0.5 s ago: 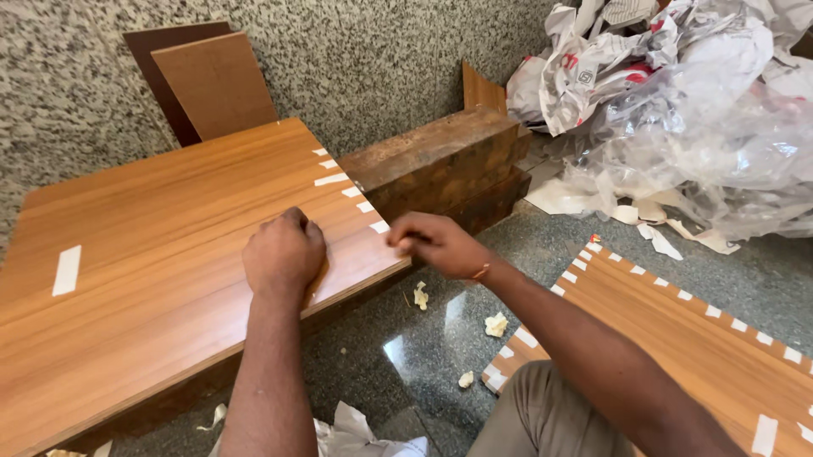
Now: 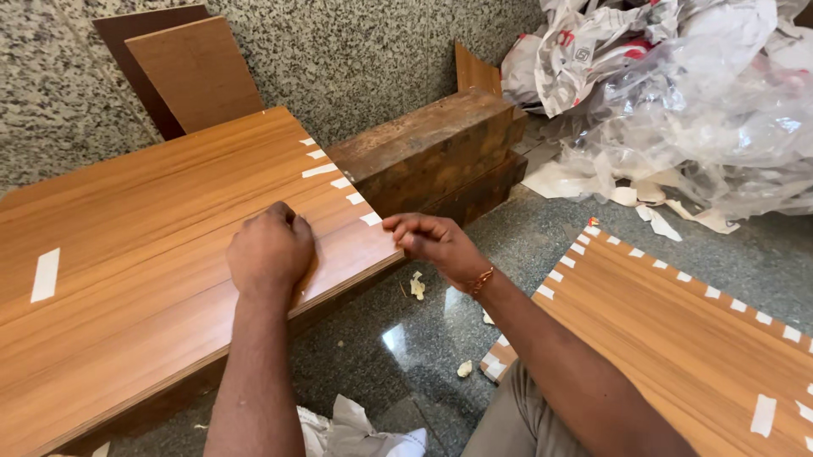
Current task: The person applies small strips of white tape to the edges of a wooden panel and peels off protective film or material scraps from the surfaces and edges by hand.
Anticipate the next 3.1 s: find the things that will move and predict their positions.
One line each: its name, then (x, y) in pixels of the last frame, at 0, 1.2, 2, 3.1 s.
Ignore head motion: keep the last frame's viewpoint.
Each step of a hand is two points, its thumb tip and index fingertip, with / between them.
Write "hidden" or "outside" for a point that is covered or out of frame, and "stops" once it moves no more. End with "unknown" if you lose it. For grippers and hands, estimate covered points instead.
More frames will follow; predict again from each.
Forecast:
right hand: (402, 238)/(396, 231) (360, 209)/(363, 208) (376, 213)/(376, 216) (375, 257)/(369, 261)

